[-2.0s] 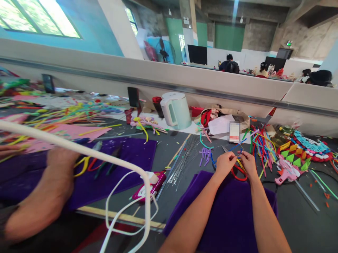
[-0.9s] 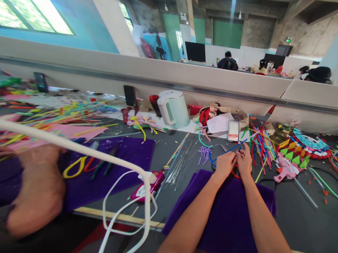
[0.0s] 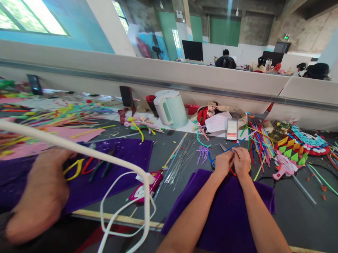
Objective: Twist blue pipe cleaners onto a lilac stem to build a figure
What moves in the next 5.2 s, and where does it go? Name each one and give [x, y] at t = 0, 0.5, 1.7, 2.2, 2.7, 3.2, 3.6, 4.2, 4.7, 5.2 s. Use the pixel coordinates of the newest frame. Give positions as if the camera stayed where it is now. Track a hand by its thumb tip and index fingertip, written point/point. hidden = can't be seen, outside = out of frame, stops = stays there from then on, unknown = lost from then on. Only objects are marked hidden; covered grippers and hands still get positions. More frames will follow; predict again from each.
blue and lilac pipe cleaner figure: [230, 148] [224, 142] [232, 146] [232, 146] [232, 146] [231, 146] [231, 148] [226, 143] [232, 145] [233, 145]
left hand: [235, 157]/[234, 159] [227, 150]/[228, 151] [234, 155]/[236, 158] [235, 156]/[235, 159] [235, 155]/[235, 158] [234, 156]/[233, 158] [236, 158]/[236, 160] [230, 150]/[231, 154] [236, 154]/[237, 156] [237, 154]/[238, 156]
right hand: [236, 152]/[232, 149] [234, 151]/[232, 151] [241, 149]/[242, 147] [241, 149]/[245, 148] [240, 149]/[239, 147] [238, 150]/[239, 144] [237, 151]/[234, 150] [241, 149]/[240, 150] [244, 148]/[244, 148] [244, 148]/[245, 149]

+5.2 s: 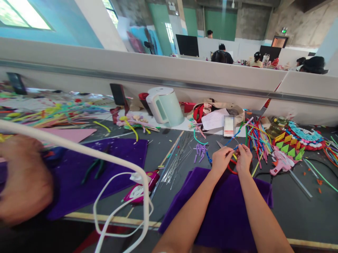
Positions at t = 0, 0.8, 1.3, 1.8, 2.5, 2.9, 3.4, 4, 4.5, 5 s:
blue and lilac pipe cleaner figure: [230, 142] [229, 142] [229, 141] [229, 143] [229, 144] [228, 145] [223, 142] [227, 142] stops
left hand: [233, 152]/[235, 153] [232, 152]/[233, 153] [231, 151]/[231, 153] [232, 152]/[233, 154] [231, 152]/[231, 157] [233, 153]/[232, 157] [227, 149]/[228, 152] [232, 150]/[233, 152] [232, 152]/[233, 155] [231, 151]/[231, 155]
right hand: [240, 145]/[242, 146] [235, 147]/[236, 144] [234, 147]/[236, 144] [235, 149]/[235, 146] [233, 148]/[233, 145] [234, 149]/[232, 147] [233, 148]/[232, 149] [238, 145]/[238, 148] [236, 146]/[237, 146] [234, 148]/[232, 145]

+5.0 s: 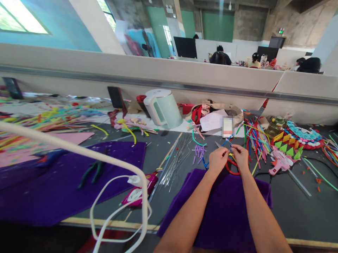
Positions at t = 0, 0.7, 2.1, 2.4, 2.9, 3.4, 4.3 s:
left hand: [229, 152]/[229, 156] [228, 154]/[229, 157] [228, 151]/[228, 156] [228, 150]/[230, 154] [230, 152]/[231, 153] [229, 155]/[230, 142] [230, 152]/[233, 151]
right hand: [233, 148]/[231, 146] [231, 149]/[228, 148] [230, 150]/[226, 150] [233, 148]/[231, 148] [234, 147]/[236, 146] [238, 146]/[239, 146] [235, 146]/[236, 146]

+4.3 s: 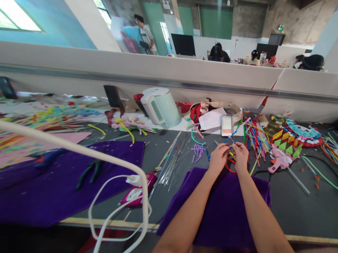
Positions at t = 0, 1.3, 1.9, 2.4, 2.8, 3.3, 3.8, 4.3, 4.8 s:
blue and lilac pipe cleaner figure: [227, 141] [226, 145] [226, 145] [226, 145] [225, 145] [225, 145] [219, 144] [220, 142] [222, 142]
right hand: [234, 145]/[235, 145] [232, 146]/[233, 153] [233, 146]/[234, 144] [234, 148]/[234, 147] [234, 146]/[237, 142] [232, 147]/[233, 144] [229, 149]/[228, 149] [231, 146]/[234, 148] [232, 146]/[233, 147]

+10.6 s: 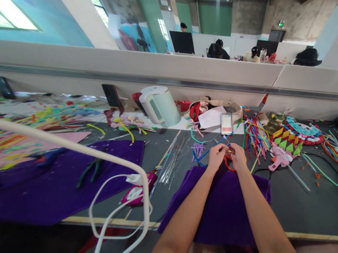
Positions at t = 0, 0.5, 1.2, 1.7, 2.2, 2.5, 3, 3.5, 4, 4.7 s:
left hand: [229, 148]/[229, 151] [230, 147]/[229, 150] [228, 149]/[229, 152] [227, 149]/[228, 152] [227, 147]/[229, 147] [224, 142]/[226, 142] [222, 142]/[223, 143] [214, 138]/[215, 135] [216, 138]/[218, 134] [225, 146]/[219, 135]
right hand: [231, 146]/[230, 146] [231, 144]/[231, 145] [231, 145]/[230, 144] [230, 145]/[233, 143] [238, 143]/[242, 143] [235, 143]/[237, 142] [233, 143]/[236, 141] [230, 145]/[232, 143] [231, 145]/[233, 143] [232, 143]/[236, 140]

